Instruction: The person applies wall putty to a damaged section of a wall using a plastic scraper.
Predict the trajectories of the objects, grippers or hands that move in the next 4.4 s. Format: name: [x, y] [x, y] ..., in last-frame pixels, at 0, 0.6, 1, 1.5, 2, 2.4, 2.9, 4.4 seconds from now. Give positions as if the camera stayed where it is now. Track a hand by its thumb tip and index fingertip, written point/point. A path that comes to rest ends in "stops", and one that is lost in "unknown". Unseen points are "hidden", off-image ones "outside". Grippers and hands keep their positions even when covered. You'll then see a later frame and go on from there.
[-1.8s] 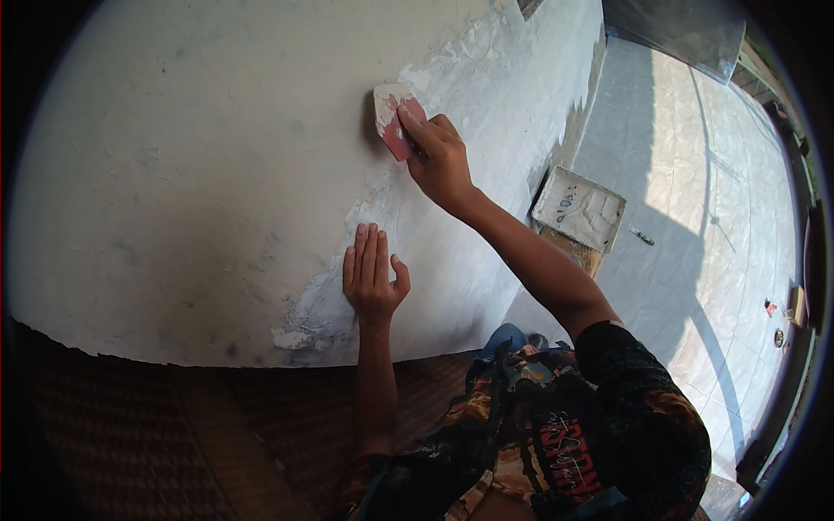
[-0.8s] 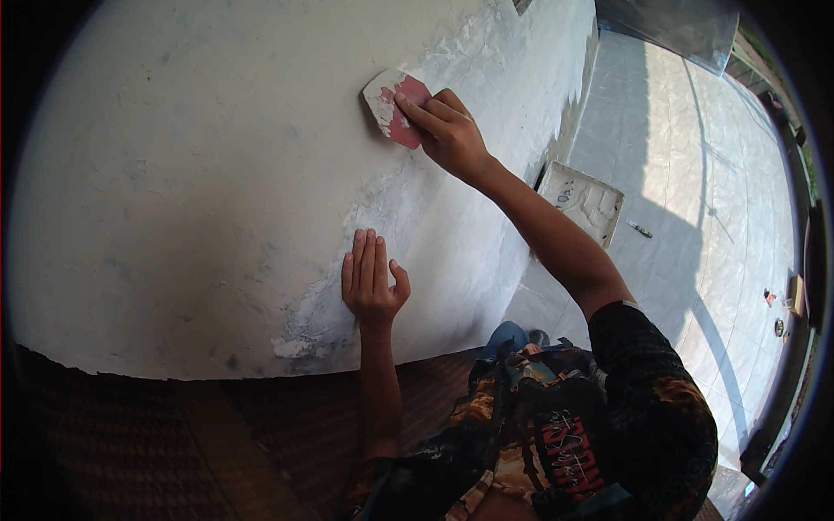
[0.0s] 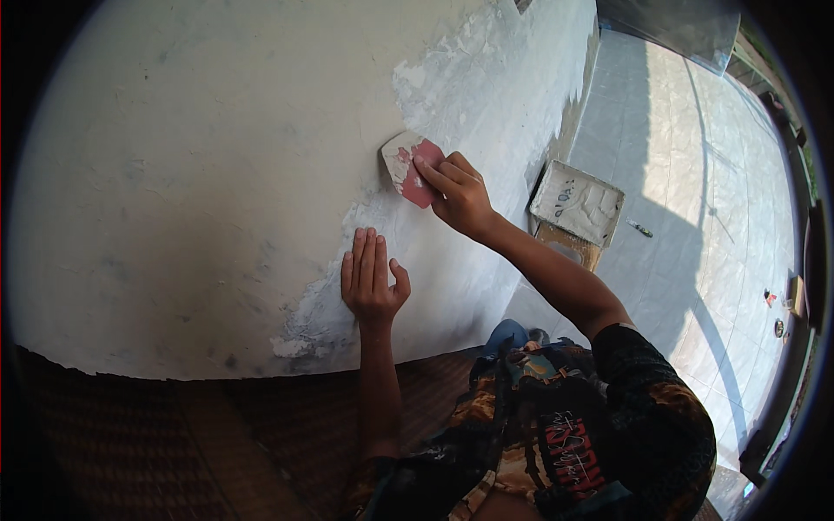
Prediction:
red plastic putty scraper: [413, 167] [415, 117] [403, 163] [404, 140] [407, 122] [406, 155] [415, 124] [391, 106]
right hand: [432, 188]/[414, 160] [432, 135]/[415, 109] [423, 187]/[404, 152] [418, 177]/[402, 141] [419, 162]/[407, 123] [420, 188]/[404, 155] [431, 157]/[419, 125] [409, 137]/[394, 106]

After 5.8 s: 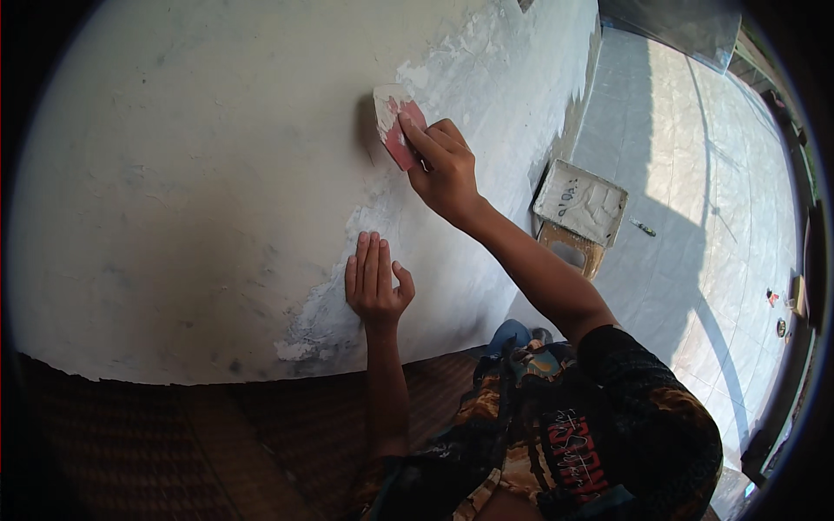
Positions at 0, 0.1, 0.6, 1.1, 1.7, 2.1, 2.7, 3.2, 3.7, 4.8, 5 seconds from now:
red plastic putty scraper: [397, 124] [379, 115] [374, 126] [387, 115] [395, 173] [405, 146] [511, 166] [567, 159] [568, 217] [567, 265] [575, 254]
right hand: [414, 157]/[400, 118] [403, 141]/[388, 105] [402, 150]/[378, 124] [413, 139]/[395, 108] [408, 198]/[393, 172] [419, 171]/[406, 139] [518, 173]/[510, 176] [574, 160]/[567, 164] [574, 224]/[568, 221] [568, 266]/[565, 270] [579, 259]/[579, 261]

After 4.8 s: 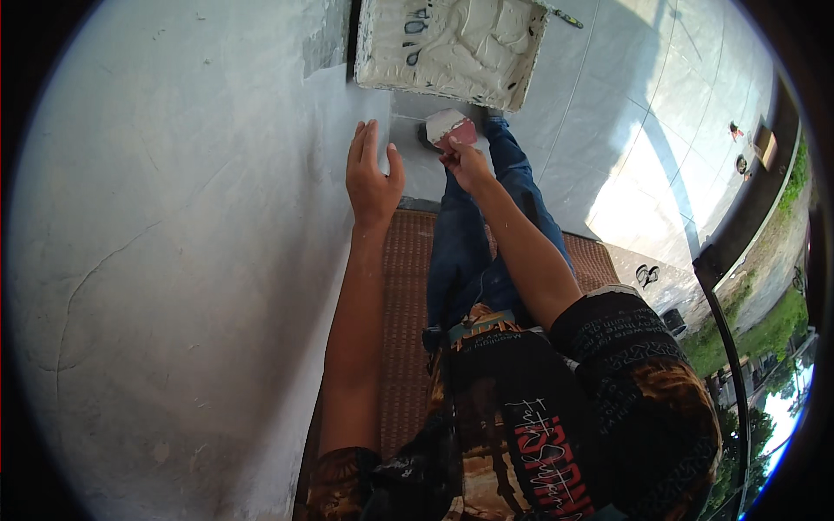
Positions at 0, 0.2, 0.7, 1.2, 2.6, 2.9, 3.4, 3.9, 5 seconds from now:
red plastic putty scraper: [451, 132] [460, 129] [419, 84] [407, 70] [415, 57] [428, 55] [398, 59] [281, 221] [155, 473]
left hand: [388, 147]/[374, 122] [388, 150]/[374, 127] [386, 162]/[373, 137] [392, 155]/[378, 131] [387, 167]/[371, 146] [381, 172]/[363, 148] [340, 207]/[304, 187] [283, 372]/[237, 392] [245, 454]/[223, 465]
right hand: [452, 135]/[449, 139] [466, 138]/[468, 137] [437, 84]/[429, 84] [423, 79]/[408, 73] [425, 63]/[419, 63] [435, 64]/[430, 64] [415, 66]/[402, 53] [322, 240]/[270, 188] [177, 440]/[164, 496]

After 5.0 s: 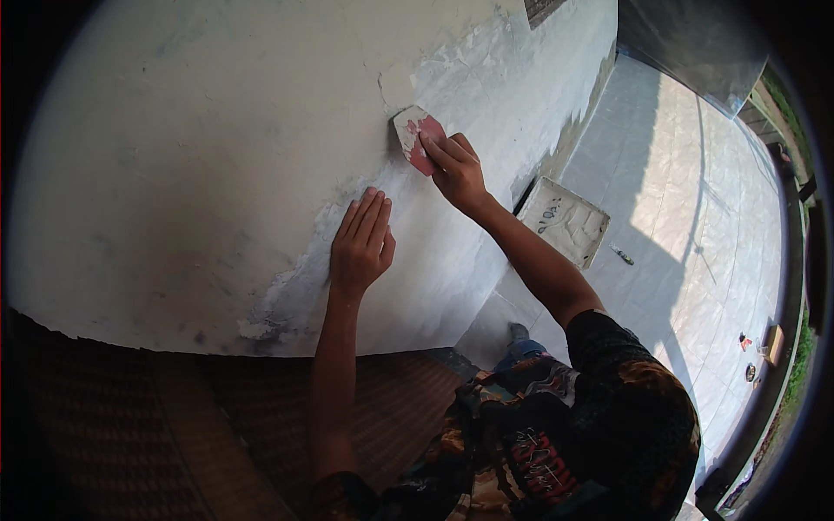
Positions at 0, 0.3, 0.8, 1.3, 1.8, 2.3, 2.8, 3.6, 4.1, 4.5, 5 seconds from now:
red plastic putty scraper: [418, 138] [403, 111] [399, 122] [417, 117] [406, 134] [389, 151] [379, 158] [414, 100] [408, 100] [384, 155] [381, 174]
left hand: [383, 227]/[386, 201] [382, 226]/[388, 200] [380, 226]/[387, 199] [379, 229]/[382, 203] [375, 238]/[372, 206] [373, 244]/[368, 212] stops
right hand: [435, 159]/[421, 134] [417, 135]/[400, 110] [413, 145]/[396, 122] [424, 140]/[413, 112] [409, 160]/[402, 128] [396, 178]/[386, 146] [387, 184]/[376, 155] [419, 123]/[418, 91] [409, 127]/[409, 92] [389, 184]/[383, 148] [392, 198]/[380, 167]

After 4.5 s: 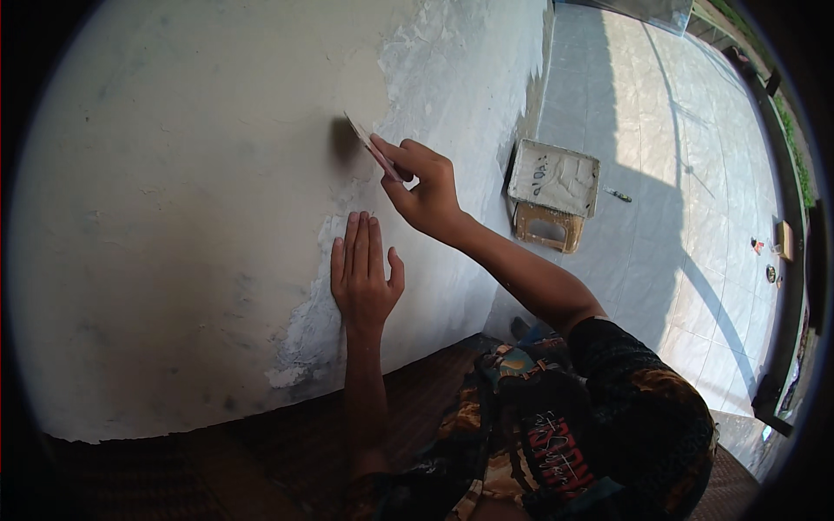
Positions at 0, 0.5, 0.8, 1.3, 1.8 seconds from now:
red plastic putty scraper: [373, 147] [375, 169] [389, 90] [383, 87] [378, 96]
right hand: [386, 179]/[370, 140] [393, 193]/[373, 160] [402, 113]/[389, 86] [397, 113]/[383, 81] [393, 121]/[378, 88]

